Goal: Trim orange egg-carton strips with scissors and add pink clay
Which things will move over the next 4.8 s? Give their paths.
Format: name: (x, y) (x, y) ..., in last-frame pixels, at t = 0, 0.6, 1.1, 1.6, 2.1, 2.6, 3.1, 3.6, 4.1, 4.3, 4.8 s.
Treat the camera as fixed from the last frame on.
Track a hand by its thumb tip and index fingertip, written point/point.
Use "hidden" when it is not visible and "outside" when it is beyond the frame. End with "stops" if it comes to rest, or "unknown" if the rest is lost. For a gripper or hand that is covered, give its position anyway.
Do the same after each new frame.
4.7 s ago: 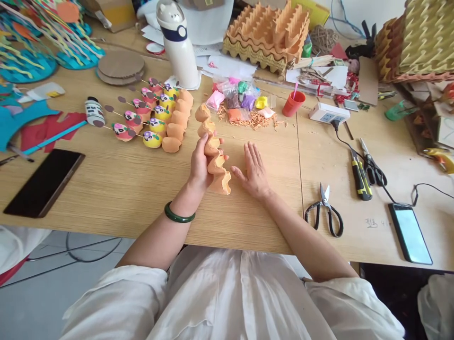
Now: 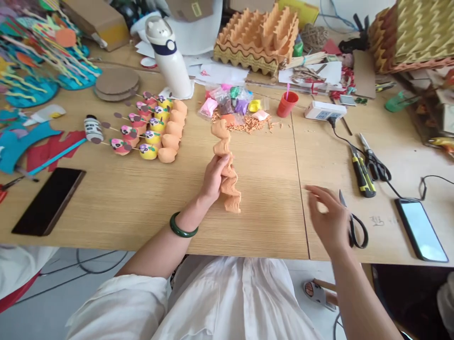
orange five-cup egg-carton strip: (226, 166) (237, 169) (239, 174) (239, 175) (239, 174) (238, 174) (234, 172) (229, 168) stops
right hand: (309, 196)/(303, 190) (243, 161)/(239, 166) (247, 160)/(241, 165) (248, 159)/(245, 163) (247, 159)/(247, 166) (247, 161)/(245, 169) (247, 162)/(245, 168) (241, 165)/(239, 172) (238, 167)/(240, 174) (239, 164)/(240, 173) (236, 169)/(237, 175)

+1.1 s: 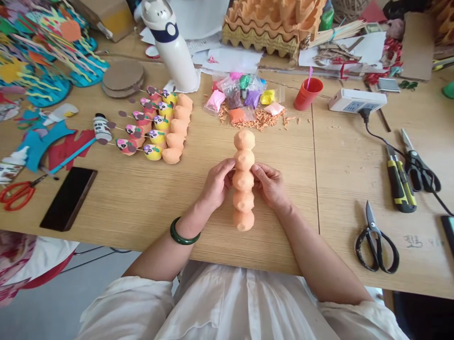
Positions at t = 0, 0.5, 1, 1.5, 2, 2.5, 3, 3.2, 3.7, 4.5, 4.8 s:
orange five-cup egg-carton strip: (243, 180) (243, 181) (244, 179) (242, 180) (238, 178) (233, 173) stops
right hand: (252, 165)/(246, 169) (254, 164)/(251, 166) (253, 163)/(254, 169) (252, 167)/(251, 173) (252, 168)/(250, 173) (245, 172)/(243, 177) (241, 174)/(244, 181) (243, 171)/(245, 178) (239, 177)/(241, 181) stops

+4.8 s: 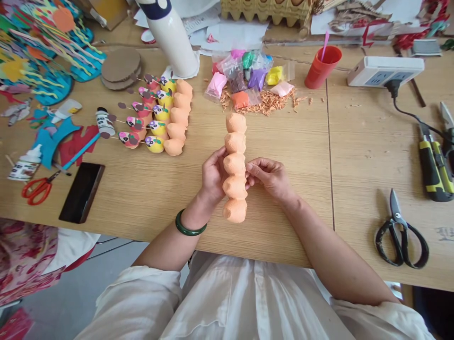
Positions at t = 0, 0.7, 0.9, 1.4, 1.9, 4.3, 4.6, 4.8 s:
orange five-cup egg-carton strip: (235, 165) (234, 165) (235, 165) (233, 166) (233, 168) hidden (227, 157) (227, 158)

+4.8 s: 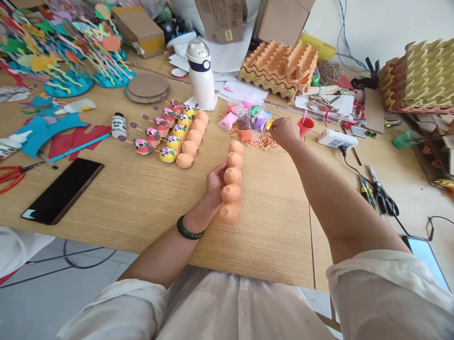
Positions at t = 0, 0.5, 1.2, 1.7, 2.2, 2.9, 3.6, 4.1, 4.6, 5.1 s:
orange five-cup egg-carton strip: (232, 178) (237, 179) (248, 190) stops
left hand: (230, 160)/(232, 168) (230, 161)/(231, 166) (244, 172)/(247, 175) (234, 171)/(238, 162) (234, 175)/(240, 172) (241, 149)/(249, 144) (252, 156)/(261, 156) (261, 139)/(273, 141) (280, 147)/(282, 149) (285, 147)/(291, 147)
right hand: (275, 128)/(271, 132) (260, 139)/(258, 142) (253, 178)/(249, 174) (272, 175)/(267, 171) (271, 178)/(265, 171) (279, 174)/(272, 172) stops

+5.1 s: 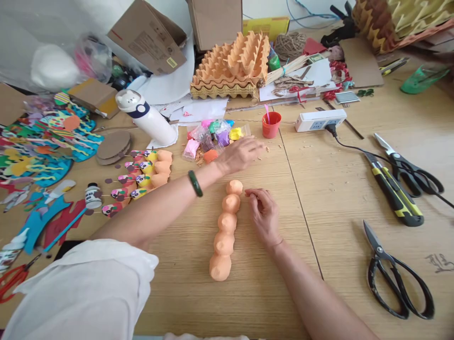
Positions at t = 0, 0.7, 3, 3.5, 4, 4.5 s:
left hand: (255, 154)/(264, 150) (227, 172)/(238, 162) (164, 331)/(160, 309) outside/(165, 319) unknown
right hand: (253, 194)/(244, 195) (255, 190)/(250, 186) unknown

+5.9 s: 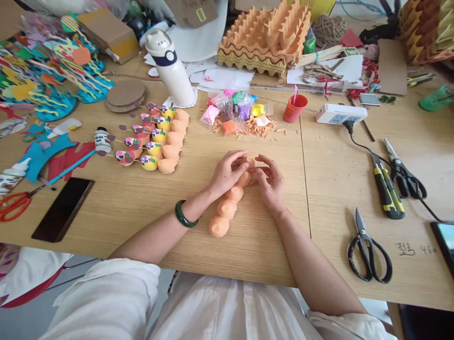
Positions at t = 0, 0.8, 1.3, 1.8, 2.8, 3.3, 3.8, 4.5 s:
orange five-cup egg-carton strip: (235, 194) (232, 208) (228, 203) (238, 196) (253, 204) (233, 197) stops
left hand: (248, 164)/(248, 152) (242, 173)/(239, 163) (230, 165)/(226, 154) (232, 167)/(234, 160) (239, 171)/(239, 161) (232, 168)/(226, 163) (233, 166)/(228, 165) (235, 171)/(231, 168)
right hand: (257, 167)/(257, 158) (251, 172)/(246, 165) (234, 184)/(229, 167) (236, 182)/(237, 169) (248, 179)/(234, 161) (236, 183)/(229, 175) (236, 178)/(231, 180) (368, 265)/(378, 254)

